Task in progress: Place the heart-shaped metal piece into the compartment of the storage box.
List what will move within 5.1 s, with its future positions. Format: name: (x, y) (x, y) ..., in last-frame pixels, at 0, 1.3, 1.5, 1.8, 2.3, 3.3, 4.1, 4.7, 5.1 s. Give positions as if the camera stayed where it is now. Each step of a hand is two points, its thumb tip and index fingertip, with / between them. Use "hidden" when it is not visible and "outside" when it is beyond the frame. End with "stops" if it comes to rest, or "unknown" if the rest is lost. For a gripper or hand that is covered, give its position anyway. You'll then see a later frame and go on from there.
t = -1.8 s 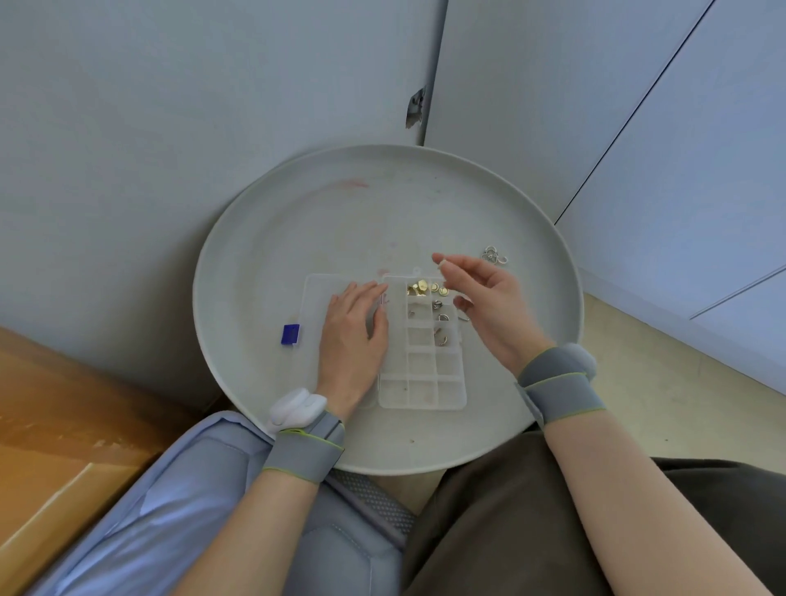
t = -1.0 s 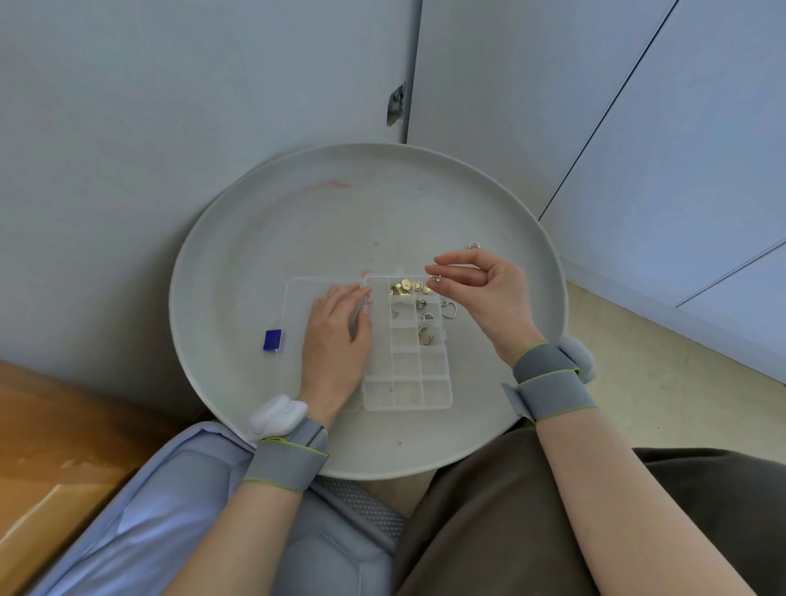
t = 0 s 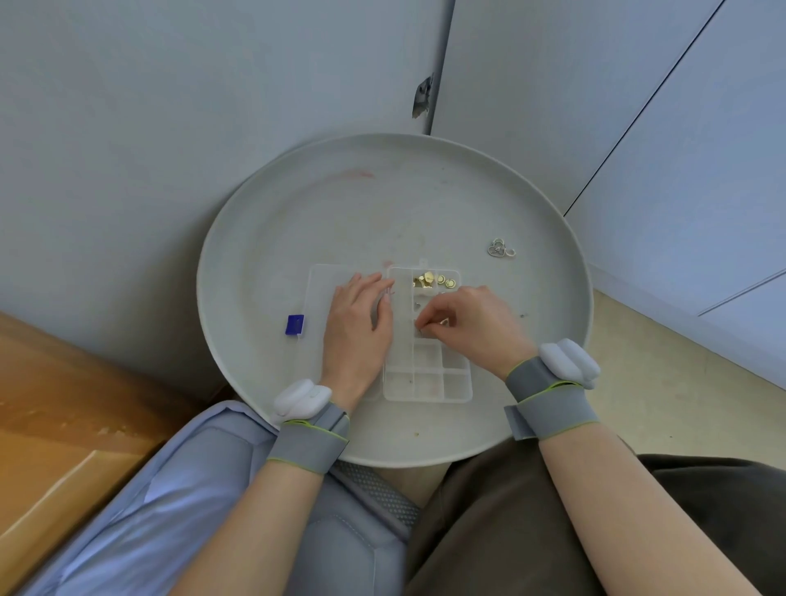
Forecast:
heart-shaped metal piece: hidden (470, 304) (472, 307) (476, 300) (445, 318) (429, 358) stops
cluster of small metal rings: (500, 249) (500, 249) (500, 249) (500, 249) (500, 249) (500, 249) (498, 252) (498, 250) (491, 294)
right hand: (425, 325)/(416, 325) (481, 294)/(478, 298) (481, 288)/(485, 290) (493, 285)/(493, 287) (457, 308)/(454, 314) (435, 350)/(436, 358) (506, 259)/(504, 252) (502, 254)/(495, 247) (488, 298)/(485, 290)

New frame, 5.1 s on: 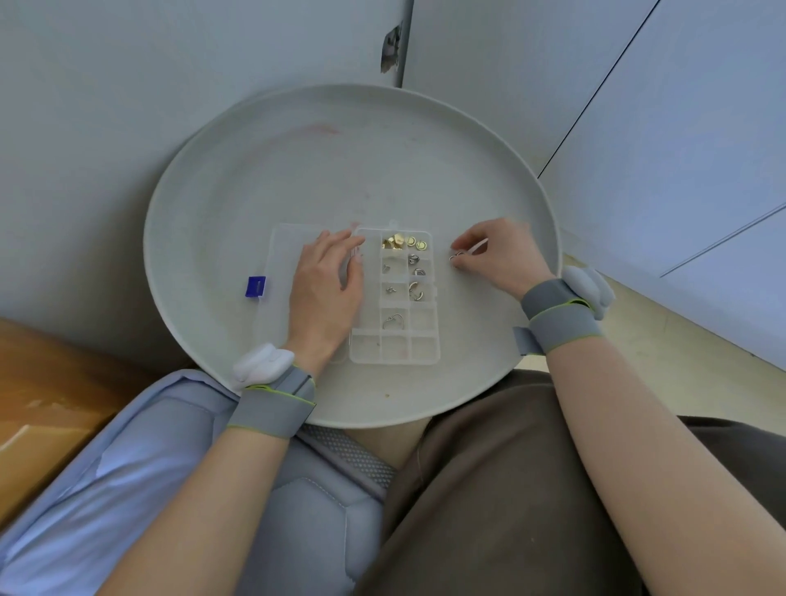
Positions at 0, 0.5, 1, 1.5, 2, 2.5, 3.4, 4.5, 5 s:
thin silver ring: hidden hidden hidden (460, 263) (420, 265) (401, 264) (402, 264) (393, 316) (392, 319)
cluster of small metal rings: (459, 253) (449, 283) (447, 280) (455, 283) stops
left hand: (357, 254)/(362, 236) (354, 253)/(359, 236) (355, 254)/(359, 238) (356, 254)/(360, 239) (391, 265)/(392, 254) (399, 269)/(397, 259) (397, 271)/(400, 265) (369, 259)/(379, 259) (372, 261)/(380, 259)
right hand: (457, 258)/(454, 250) (455, 276)/(456, 273) (450, 278)/(451, 274) (467, 254)/(465, 254) (428, 262)/(427, 271) (409, 262)/(414, 270) (409, 257)/(410, 259) (395, 313)/(398, 315) (455, 260)/(452, 258)

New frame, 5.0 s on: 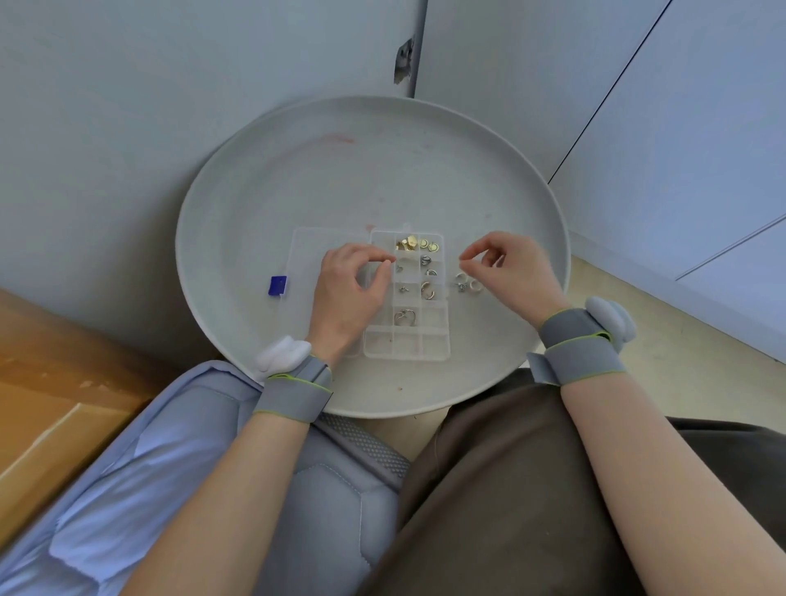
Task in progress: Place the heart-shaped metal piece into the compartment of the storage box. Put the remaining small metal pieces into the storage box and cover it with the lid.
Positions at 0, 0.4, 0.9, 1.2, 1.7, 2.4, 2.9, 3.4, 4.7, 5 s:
small pale hoop earring: (461, 279) (461, 279) (461, 281) (445, 274) (429, 317) stops
small pale hoop earring: (475, 286) (475, 286) hidden hidden hidden (475, 285) (478, 285) (457, 282) (427, 322) (425, 323)
right hand: (466, 261)/(463, 259) (472, 274)/(470, 269) (464, 274)/(465, 277) (450, 269)/(451, 270) (428, 303)/(428, 303) (480, 281)/(470, 277) (486, 281)/(478, 275) (460, 282)/(479, 264) (432, 320)/(440, 301) (458, 289)/(471, 277)

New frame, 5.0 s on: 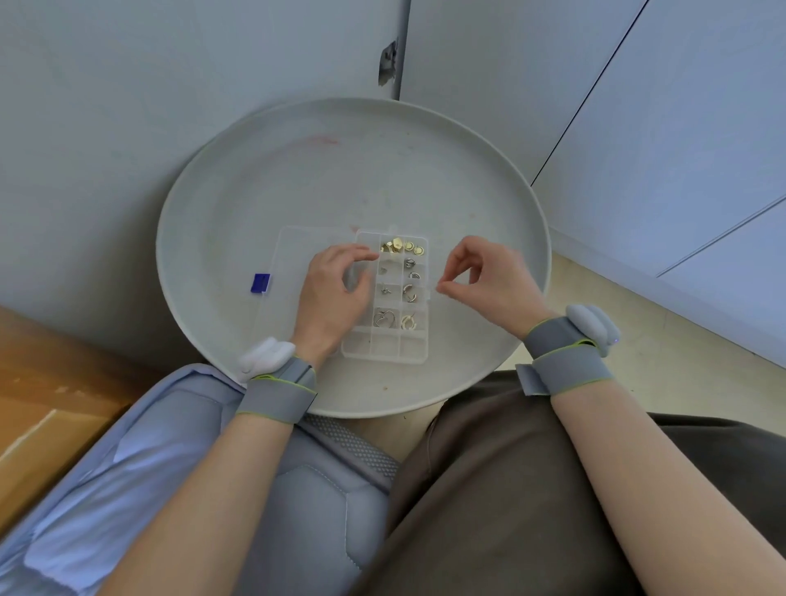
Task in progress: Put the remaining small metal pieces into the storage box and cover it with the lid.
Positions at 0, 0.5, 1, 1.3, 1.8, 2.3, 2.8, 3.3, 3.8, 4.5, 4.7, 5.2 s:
tiny metal stud: hidden (487, 273) (486, 276) (480, 273) (466, 262) (462, 256) (443, 256) (390, 263) (385, 271) stops
left hand: (367, 271)/(377, 257) (353, 275)/(372, 256) (355, 274)/(372, 253) (355, 274)/(371, 252) (357, 276)/(373, 255) (358, 276)/(373, 257) (358, 272)/(373, 255) (358, 272)/(373, 255) (359, 273)/(375, 256) (347, 275)/(368, 257) stops
right hand: (440, 288)/(453, 276) (511, 267)/(492, 255) (494, 266)/(493, 274) (486, 264)/(485, 274) (470, 257)/(473, 261) (464, 258)/(468, 252) (441, 262)/(450, 249) (395, 267)/(393, 259) (402, 261)/(400, 255) (447, 288)/(441, 286) (446, 290)/(445, 287) (461, 282)/(457, 283)

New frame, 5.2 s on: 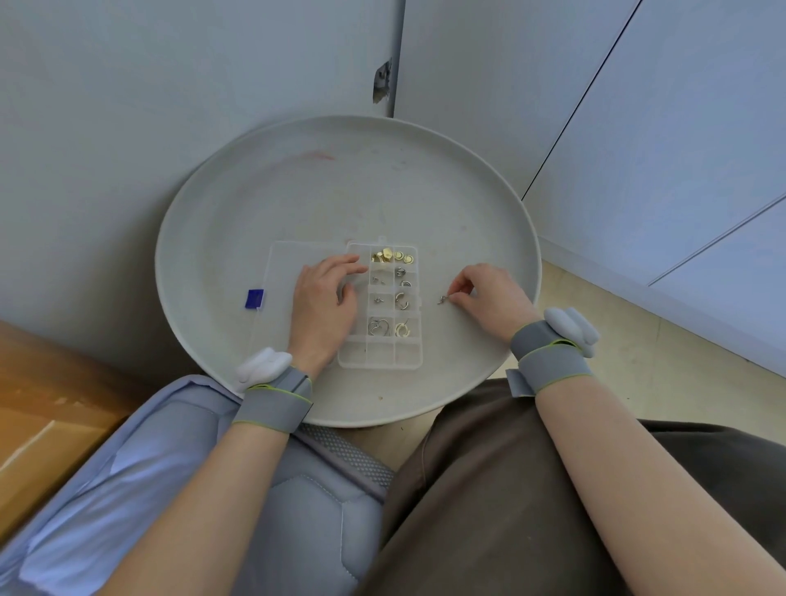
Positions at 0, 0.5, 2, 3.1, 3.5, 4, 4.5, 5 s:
small dark metal stud: (443, 299) (435, 276) (377, 279) hidden hidden hidden hidden hidden
left hand: (345, 286)/(366, 268) (345, 285)/(365, 269) (342, 277)/(353, 241) (344, 317)/(330, 304) (337, 294)/(337, 285) (344, 271)/(358, 270) (316, 264)/(314, 243) (314, 268)/(311, 225)
right hand: (455, 291)/(451, 293) (441, 274)/(441, 277) (427, 269)/(419, 268) (429, 291)/(424, 286) (447, 278)/(445, 266) (444, 301)/(444, 292) (447, 275)/(447, 271) (439, 282)/(439, 253)

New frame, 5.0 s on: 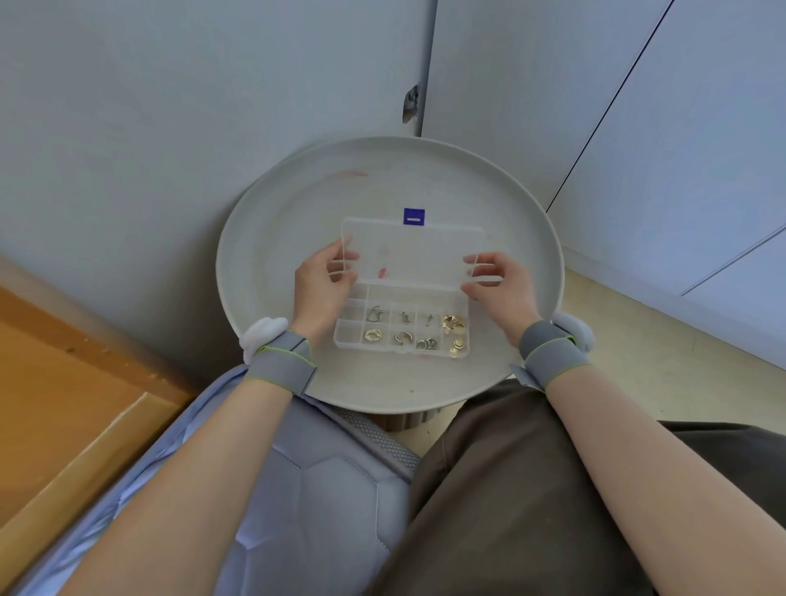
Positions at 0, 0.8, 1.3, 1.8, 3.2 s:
clear plastic compartment box with blue latch: (403, 310) (403, 320) (409, 302) (412, 300) (417, 278)
left hand: (351, 272)/(349, 235) (362, 327)/(358, 288) (378, 300)/(380, 267) (415, 331)/(397, 270) (387, 308)/(384, 269)
right hand: (464, 286)/(464, 260) (454, 329)/(458, 306) (463, 308)/(459, 284) (469, 315)/(467, 286) (475, 290)/(463, 264)

